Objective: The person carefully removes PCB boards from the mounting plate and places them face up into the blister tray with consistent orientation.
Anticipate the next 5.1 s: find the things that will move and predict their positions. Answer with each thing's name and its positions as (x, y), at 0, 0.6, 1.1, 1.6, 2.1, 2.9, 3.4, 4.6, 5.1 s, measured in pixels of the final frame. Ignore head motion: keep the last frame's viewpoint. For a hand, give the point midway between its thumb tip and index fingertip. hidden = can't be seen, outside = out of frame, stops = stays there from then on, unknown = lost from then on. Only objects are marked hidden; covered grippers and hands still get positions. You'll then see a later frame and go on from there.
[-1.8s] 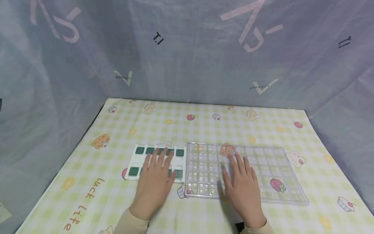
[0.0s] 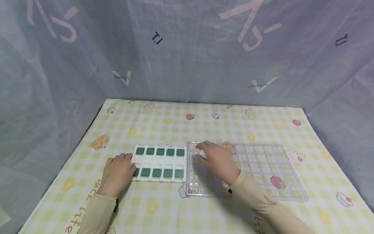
small green square PCB: (180, 152) (180, 152) (181, 152) (180, 152) (183, 151) (193, 145) stops
right hand: (197, 153) (181, 154) (181, 155) (181, 154) (184, 152) (194, 146) (195, 147) (194, 149) (192, 151)

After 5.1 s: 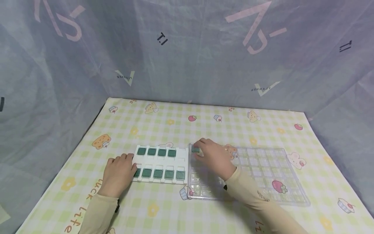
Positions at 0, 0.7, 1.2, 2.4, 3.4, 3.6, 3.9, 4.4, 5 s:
small green square PCB: (181, 175) (181, 175) (181, 175) (181, 175) (184, 168) (186, 166) (191, 162) (198, 155) (206, 148)
right hand: (194, 153) (180, 174) (180, 178) (180, 177) (183, 170) (186, 168) (190, 164) (197, 157) (204, 150)

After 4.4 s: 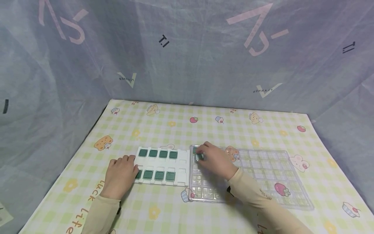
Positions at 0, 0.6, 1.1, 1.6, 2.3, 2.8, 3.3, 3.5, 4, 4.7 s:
small green square PCB: (200, 157) (207, 150) stops
right hand: (198, 158) (205, 152) (206, 152) (206, 152) (206, 152) (204, 152) (196, 155) (192, 158) (178, 170) (169, 179)

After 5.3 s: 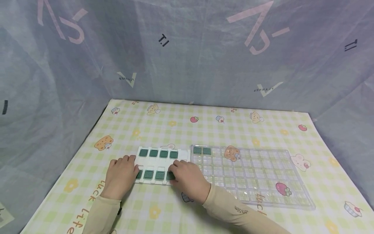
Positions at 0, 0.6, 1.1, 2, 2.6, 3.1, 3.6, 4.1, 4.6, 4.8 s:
small green square PCB: (171, 175) (171, 176) (172, 173) (184, 166) (194, 161) (198, 158) stops
right hand: (171, 178) (171, 177) (172, 175) (183, 168) (192, 163) (196, 161) stops

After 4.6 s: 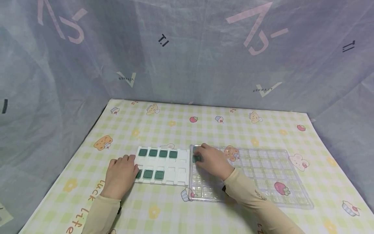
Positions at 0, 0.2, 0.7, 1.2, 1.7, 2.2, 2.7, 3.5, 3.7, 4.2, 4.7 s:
small green square PCB: (173, 154) (173, 154) (173, 154) (173, 154) (173, 155) (173, 155) (173, 154) (182, 154) (189, 155) (204, 157) (207, 158)
right hand: (196, 160) (196, 160) (194, 160) (185, 157) (172, 155) (172, 155) (173, 154) (181, 156) (186, 157) (202, 159) (207, 161)

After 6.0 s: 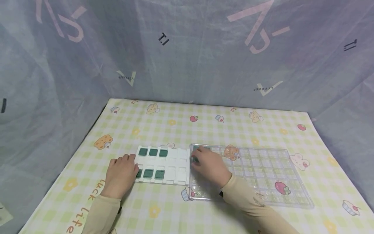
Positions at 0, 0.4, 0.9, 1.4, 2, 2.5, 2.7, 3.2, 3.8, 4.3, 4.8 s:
small green square PCB: (160, 174) (160, 174) (159, 174) (159, 174) (159, 174) (160, 173) (162, 172) (173, 169) (195, 166) stops
right hand: (192, 162) (175, 165) (159, 173) (158, 173) (159, 177) (161, 174) (162, 173) (172, 171) (193, 169) (196, 169) (197, 170)

